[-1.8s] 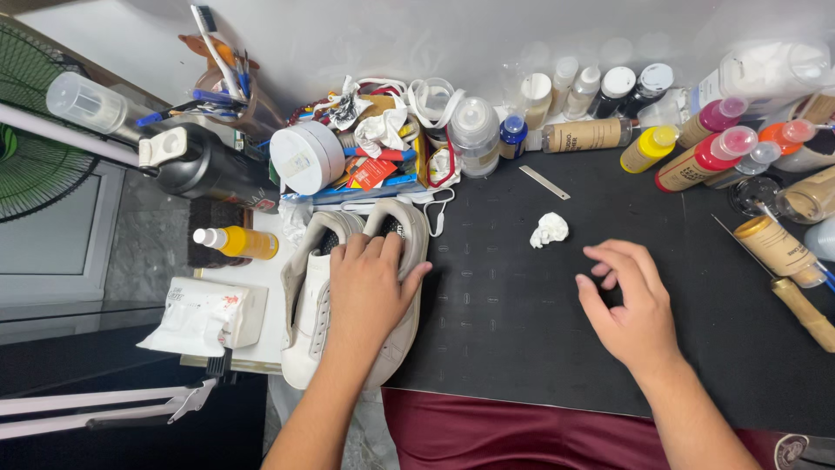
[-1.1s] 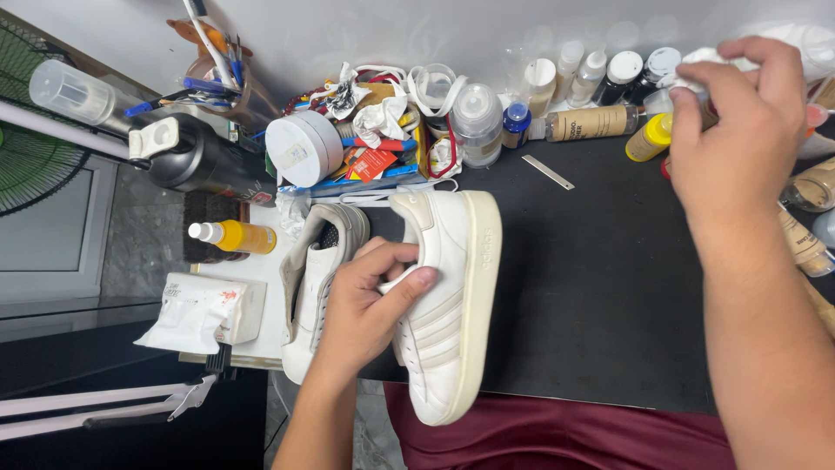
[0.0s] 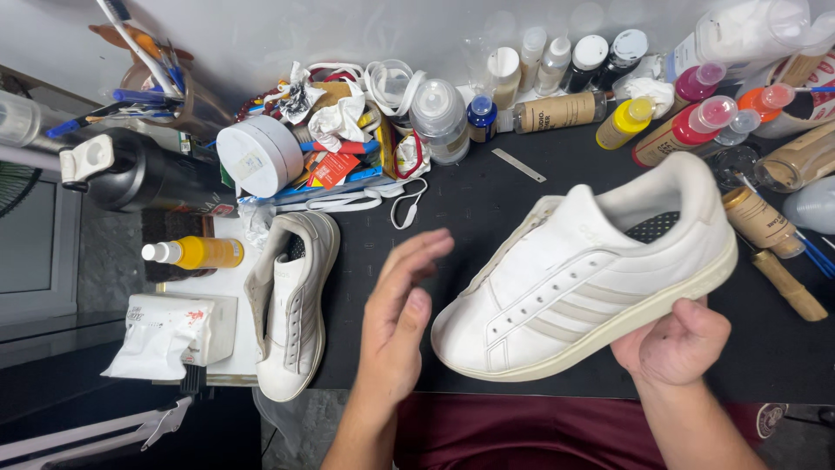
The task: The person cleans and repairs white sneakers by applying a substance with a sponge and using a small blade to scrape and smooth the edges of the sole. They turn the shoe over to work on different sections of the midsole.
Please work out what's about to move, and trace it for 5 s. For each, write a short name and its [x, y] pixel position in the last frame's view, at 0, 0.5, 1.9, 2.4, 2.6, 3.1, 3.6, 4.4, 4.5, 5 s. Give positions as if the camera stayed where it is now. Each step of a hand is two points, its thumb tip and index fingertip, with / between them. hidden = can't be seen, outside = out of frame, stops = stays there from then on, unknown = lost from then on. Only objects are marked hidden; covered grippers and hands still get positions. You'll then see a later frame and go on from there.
white striped sneaker: [587, 272] [598, 274] [449, 345] [446, 315] [419, 305] [441, 317] [434, 308] [462, 311] [456, 306] [456, 301]
small blade with white shaft: hidden hidden hidden hidden hidden hidden hidden [549, 226] [549, 236] [526, 235]
left hand: [426, 297]/[444, 250] [548, 387]/[457, 277] [371, 288]/[401, 222] [456, 251]/[500, 200] [390, 232]/[464, 180] [436, 232]/[466, 212] [427, 229]/[472, 208] [487, 270]/[530, 205] [479, 264]/[522, 193] [468, 254]/[517, 196]
right hand: [681, 299]/[659, 226] [710, 289]/[670, 222] [526, 469]/[506, 400] [552, 250]/[550, 240] [518, 176]/[525, 162] [334, 174]/[321, 167] [303, 165]/[296, 160] [552, 237]/[555, 221] [552, 238]/[554, 222] [530, 240]/[528, 221]

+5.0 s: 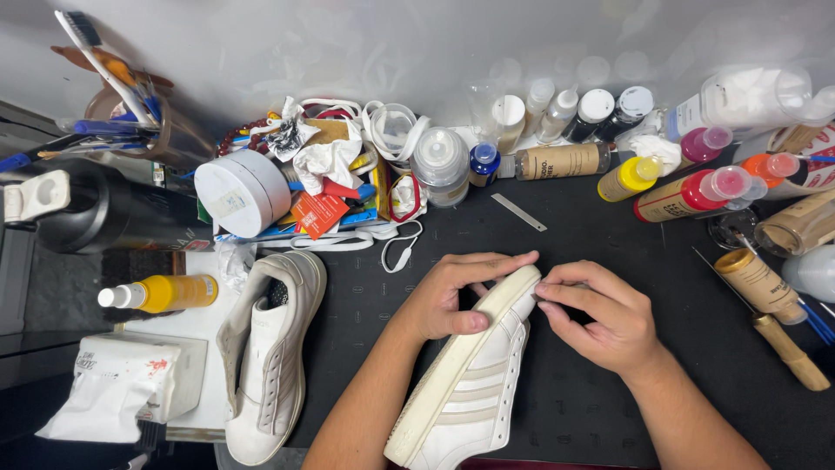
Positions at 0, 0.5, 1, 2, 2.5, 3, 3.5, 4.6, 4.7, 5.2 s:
small blade with white shaft: [539, 298] [564, 290] [562, 294] [562, 295] [560, 297] [536, 306] [534, 301] hidden hidden [568, 278]
tan rubber sponge block: [327, 131] [327, 131] [327, 131] [327, 131] [327, 131] [327, 131] [327, 131] [327, 131] [332, 130] [305, 107]
left hand: [483, 325]/[530, 256] [484, 323]/[530, 254] [487, 324]/[530, 255] [487, 324]/[532, 254] [486, 324]/[531, 254] [488, 324]/[530, 254] [484, 318]/[519, 239] [288, 177]/[290, 166] [311, 134]/[315, 121] [305, 127]/[288, 108]
right hand: [542, 302]/[542, 285] [536, 304]/[536, 289] [535, 307]/[535, 294] [535, 307]/[535, 293] [534, 312]/[527, 296] [537, 309]/[538, 293] [541, 301]/[542, 290] [539, 274]/[536, 261] [535, 277]/[533, 261] [559, 260]/[557, 250]

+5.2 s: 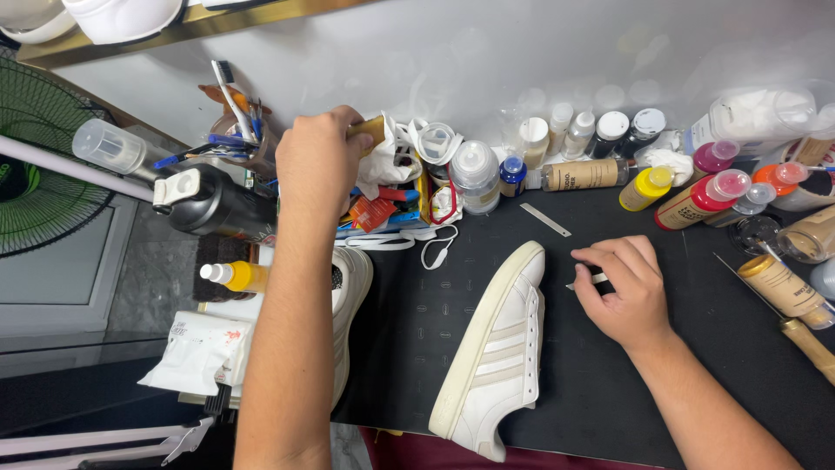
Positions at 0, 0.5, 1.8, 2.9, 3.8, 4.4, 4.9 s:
small blade with white shaft: [588, 281] [590, 280] [610, 272] stops
tan rubber sponge block: [368, 131] [363, 144] [601, 331] [542, 302] [547, 304] [569, 283] [560, 288]
left hand: [368, 144]/[356, 129] [354, 146]/[344, 138] [511, 284]/[519, 258] [517, 271]/[546, 237] [524, 276]/[549, 240] stops
right hand: [582, 267]/[578, 255] [581, 268]/[578, 254] [595, 369]/[619, 338] [534, 322]/[538, 289] [538, 324]/[539, 294] [553, 303]/[562, 272] [544, 316]/[552, 285]

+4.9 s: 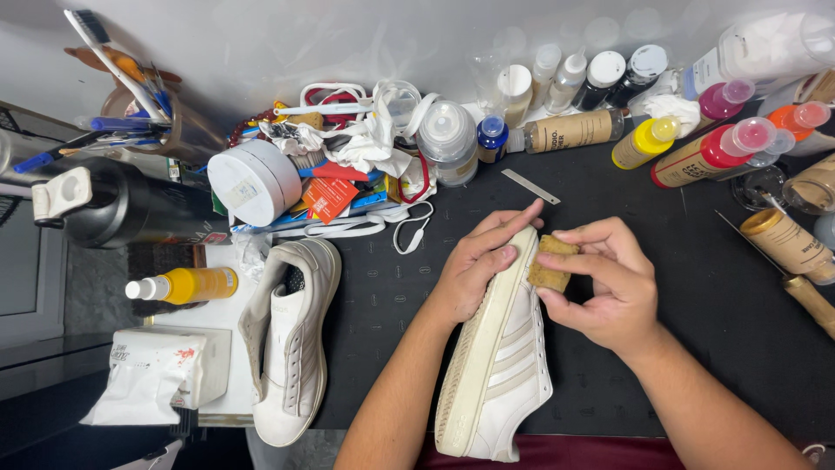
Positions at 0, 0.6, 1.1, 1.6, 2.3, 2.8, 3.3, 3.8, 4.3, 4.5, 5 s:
tan rubber sponge block: [553, 264] [539, 292] [559, 266] [543, 278] [551, 265] [555, 267] [540, 286] [537, 302] [538, 305] [549, 270] [554, 270]
right hand: [537, 295]/[544, 262] [529, 318]/[532, 287] [542, 297]/[551, 266] [530, 303]/[538, 275] [538, 291]/[549, 263] [538, 300]/[550, 273] [530, 318]/[539, 290] [530, 330]/[536, 301] [533, 329]/[539, 302] [537, 302]/[548, 275] [543, 300]/[552, 272]

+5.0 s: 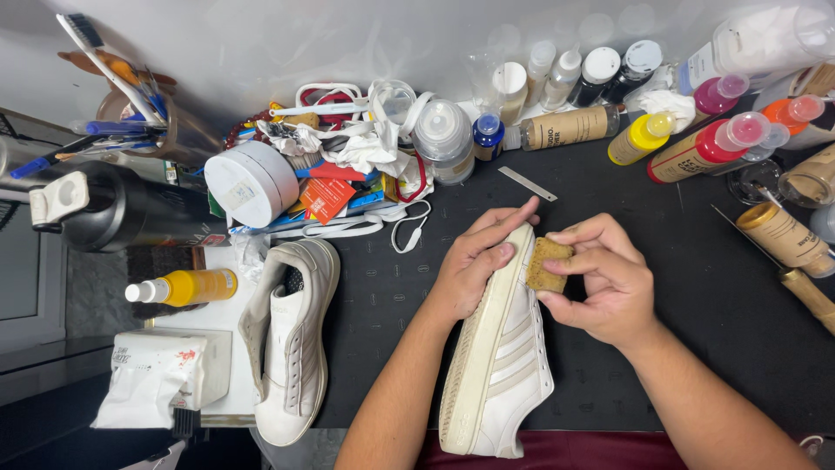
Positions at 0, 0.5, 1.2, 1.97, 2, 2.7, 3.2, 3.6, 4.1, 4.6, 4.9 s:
tan rubber sponge block: [549, 265] [545, 266] [538, 293] [541, 281] [541, 275] [550, 255] [536, 289] [535, 300] [534, 287] [538, 302] [537, 289]
right hand: [540, 295]/[548, 267] [535, 297]/[545, 268] [531, 322]/[537, 293] [531, 311]/[541, 285] [532, 307]/[542, 282] [538, 292]/[550, 268] [532, 314]/[541, 288] [530, 329]/[537, 301] [531, 320]/[540, 292] stops

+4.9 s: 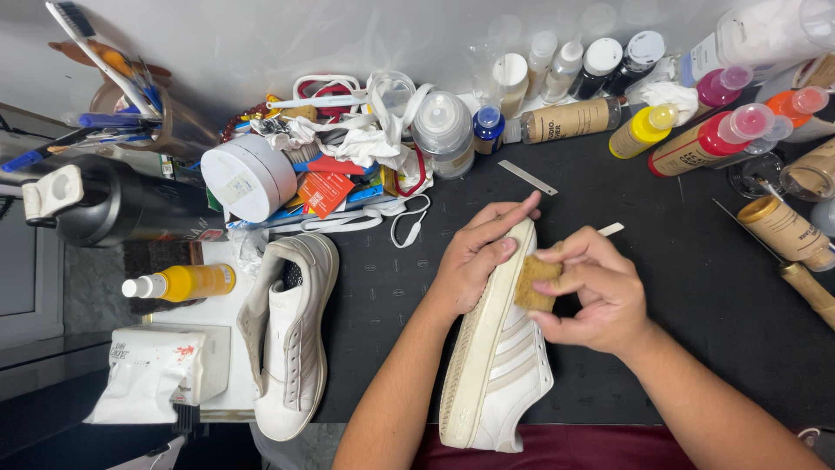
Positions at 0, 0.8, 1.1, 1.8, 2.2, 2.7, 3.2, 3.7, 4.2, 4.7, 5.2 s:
tan rubber sponge block: [538, 283] [540, 276] [545, 263] [544, 284] [550, 259] [540, 280] [544, 265] [533, 299] [532, 305] [545, 262] [533, 305]
right hand: [534, 316]/[543, 288] [533, 310]/[543, 284] [538, 298]/[551, 273] [536, 318]/[544, 290] [536, 299]/[548, 274] [536, 309]/[546, 285] [533, 302]/[543, 277] [532, 323]/[541, 297] [533, 331]/[539, 304] [534, 297]/[547, 273] [533, 330]/[540, 303]

